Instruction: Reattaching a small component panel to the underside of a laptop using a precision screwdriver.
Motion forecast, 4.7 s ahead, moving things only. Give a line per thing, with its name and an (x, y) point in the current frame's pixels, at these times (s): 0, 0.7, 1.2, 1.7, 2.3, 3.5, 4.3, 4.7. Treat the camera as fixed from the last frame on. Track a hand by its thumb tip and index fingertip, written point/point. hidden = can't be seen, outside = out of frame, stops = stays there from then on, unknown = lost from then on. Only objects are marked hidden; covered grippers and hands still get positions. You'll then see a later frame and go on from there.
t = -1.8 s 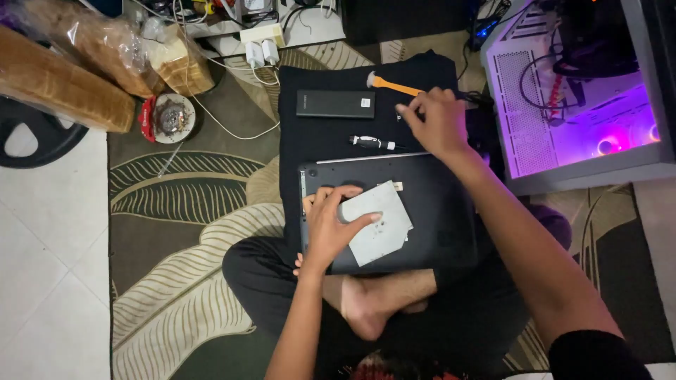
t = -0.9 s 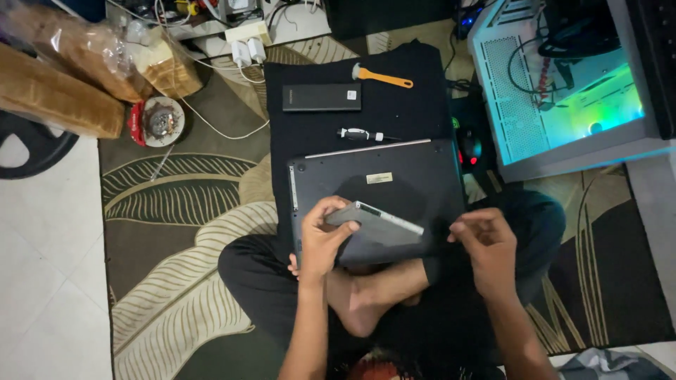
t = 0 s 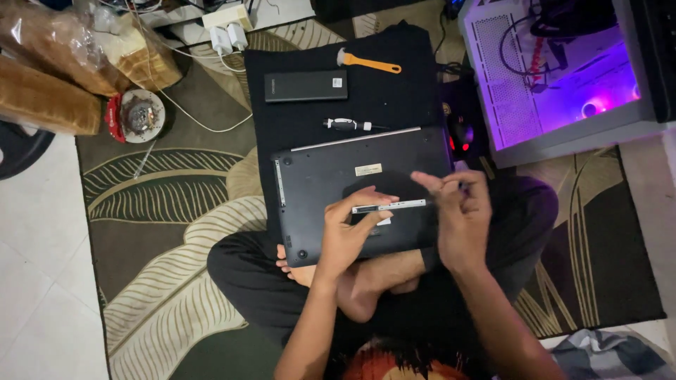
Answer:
black and white precision screwdriver: (351, 125) (351, 125) (351, 125) (351, 125) (351, 125) (351, 125) (348, 113) (426, 81)
right hand: (451, 182)/(442, 179) (400, 200)/(408, 197) (382, 201)/(395, 185) (392, 211)/(389, 199) (396, 209)/(397, 200) (394, 215)/(389, 202) (347, 122)/(349, 109) (417, 85)/(435, 75)

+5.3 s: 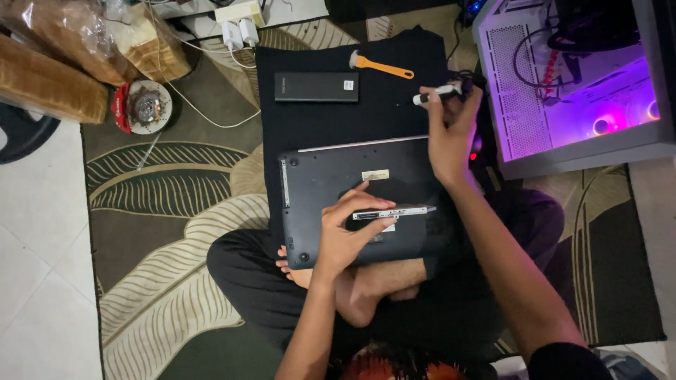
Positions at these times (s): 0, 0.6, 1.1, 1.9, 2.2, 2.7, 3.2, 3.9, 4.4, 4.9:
black and white precision screwdriver: (440, 93) (447, 168) (447, 171) (448, 172) (449, 178) (455, 173) (453, 174) (452, 174) (456, 176) (463, 212)
left hand: (396, 218)/(389, 207) (381, 188)/(383, 170) (387, 186)/(390, 178) (390, 188)/(388, 183) (389, 188)/(389, 183) (384, 210)/(384, 178) (403, 224)/(396, 203) (397, 218)/(390, 204) (398, 219)/(388, 204) (396, 219)/(383, 200)
right hand: (435, 96)/(452, 79) (456, 173)/(489, 145) (454, 175)/(490, 148) (452, 177)/(492, 151) (426, 186)/(500, 157) (435, 183)/(504, 158) (436, 179)/(507, 156) (432, 180)/(504, 157) (437, 179)/(508, 157) (438, 217)/(500, 205)

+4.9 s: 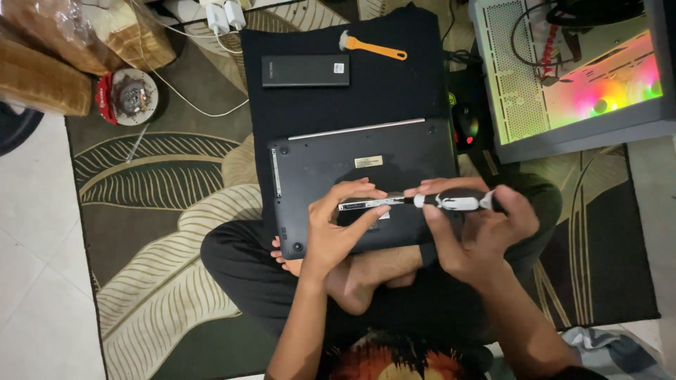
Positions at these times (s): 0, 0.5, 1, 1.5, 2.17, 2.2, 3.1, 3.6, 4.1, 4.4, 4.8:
black and white precision screwdriver: (451, 201) (428, 202) (410, 202) (396, 203) (401, 199) (402, 199) (401, 199) (399, 203) (402, 202) (409, 201) (402, 202)
left hand: (387, 208)/(373, 189) (387, 208)/(374, 189) (383, 207)/(374, 186) (384, 209)/(382, 199) stops
right hand: (429, 205)/(491, 191) (404, 210)/(441, 185) (393, 205)/(406, 187) (386, 211)/(396, 188) (393, 206)/(407, 184) (395, 205)/(408, 184) (390, 213)/(402, 191) (393, 208)/(398, 201) (391, 209)/(411, 201) (404, 210)/(425, 199) (400, 208)/(416, 204)

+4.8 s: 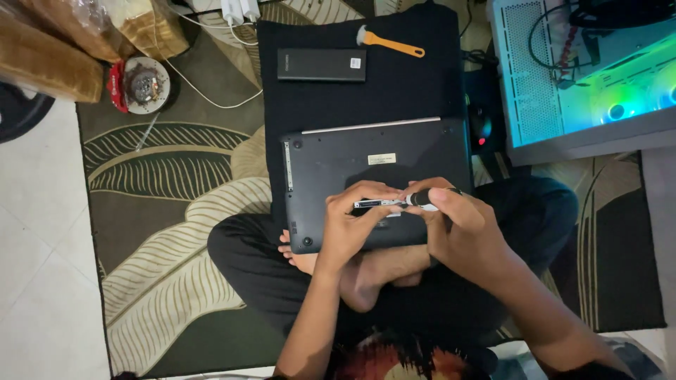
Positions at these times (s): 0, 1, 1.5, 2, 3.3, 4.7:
silver laptop optical drive: (390, 203) (344, 69) (348, 77) (332, 141) (345, 208) (357, 231)
black and white precision screwdriver: (421, 198) (538, 223) (523, 212) (398, 104) (374, 106) (374, 106)
small orange brush: (391, 44) (391, 44) (391, 44) (391, 44) (392, 170) (378, 132)
left hand: (401, 205)/(398, 195) (330, 59)/(326, 49) (338, 57)/(327, 48) (302, 105)/(316, 96) (334, 176)/(343, 157) (358, 214)/(371, 187)
right hand: (418, 205)/(436, 201) (510, 226)/(574, 199) (497, 217)/(558, 186) (409, 117)/(406, 101) (405, 153)/(393, 155) (383, 119)/(381, 119)

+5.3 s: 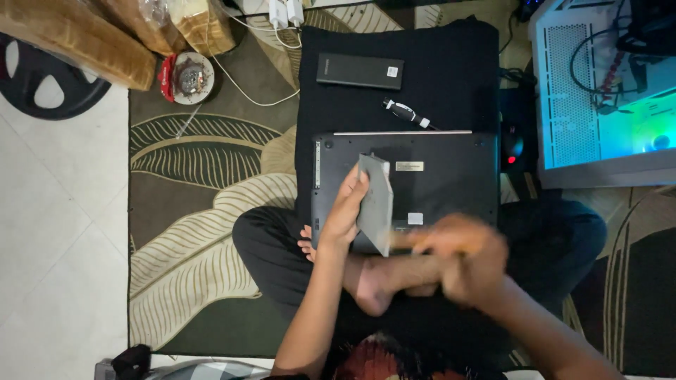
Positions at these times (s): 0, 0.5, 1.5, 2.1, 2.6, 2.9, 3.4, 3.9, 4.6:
silver laptop optical drive: (375, 204) (371, 170) (370, 151) (397, 181) (396, 183) (433, 208) (469, 217) (438, 200) (430, 197)
small orange brush: (428, 244) (449, 248) (520, 196) (469, 181) (442, 183) (477, 147) (496, 160) (545, 171) (443, 84)
left hand: (362, 173)/(370, 157) (349, 160)/(361, 147) (383, 181)/(342, 153) (397, 191)/(396, 172) (394, 194)/(393, 175) (421, 215)/(409, 197) (460, 243)/(458, 225) (415, 204)/(430, 196) (415, 202)/(422, 189)
right hand: (438, 244)/(427, 249) (458, 257)/(453, 249) (548, 204)/(545, 196) (486, 180)/(478, 176) (446, 194)/(440, 202) (523, 165)/(495, 148) (541, 168)/(512, 154) (501, 180)/(494, 159) (437, 109)/(448, 90)

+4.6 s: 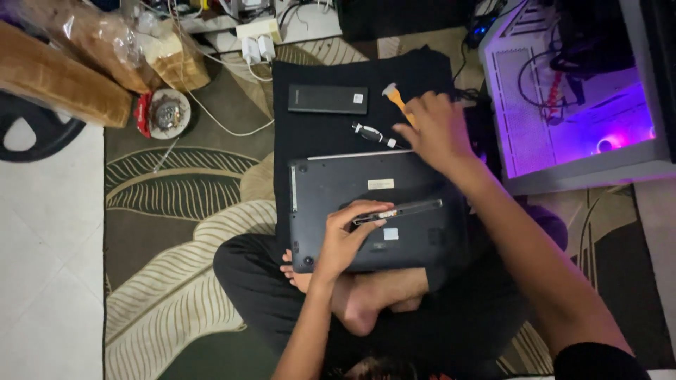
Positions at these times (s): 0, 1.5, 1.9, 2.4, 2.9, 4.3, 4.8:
black and white precision screwdriver: (376, 135) (427, 183) (427, 184) (426, 185) (426, 184) (426, 186) (438, 162)
right hand: (401, 130)/(409, 113) (399, 192)/(401, 187) (399, 195)/(401, 189) (400, 193)/(401, 188) (396, 197)/(398, 192) (397, 196)/(402, 192) (418, 174)/(416, 168)

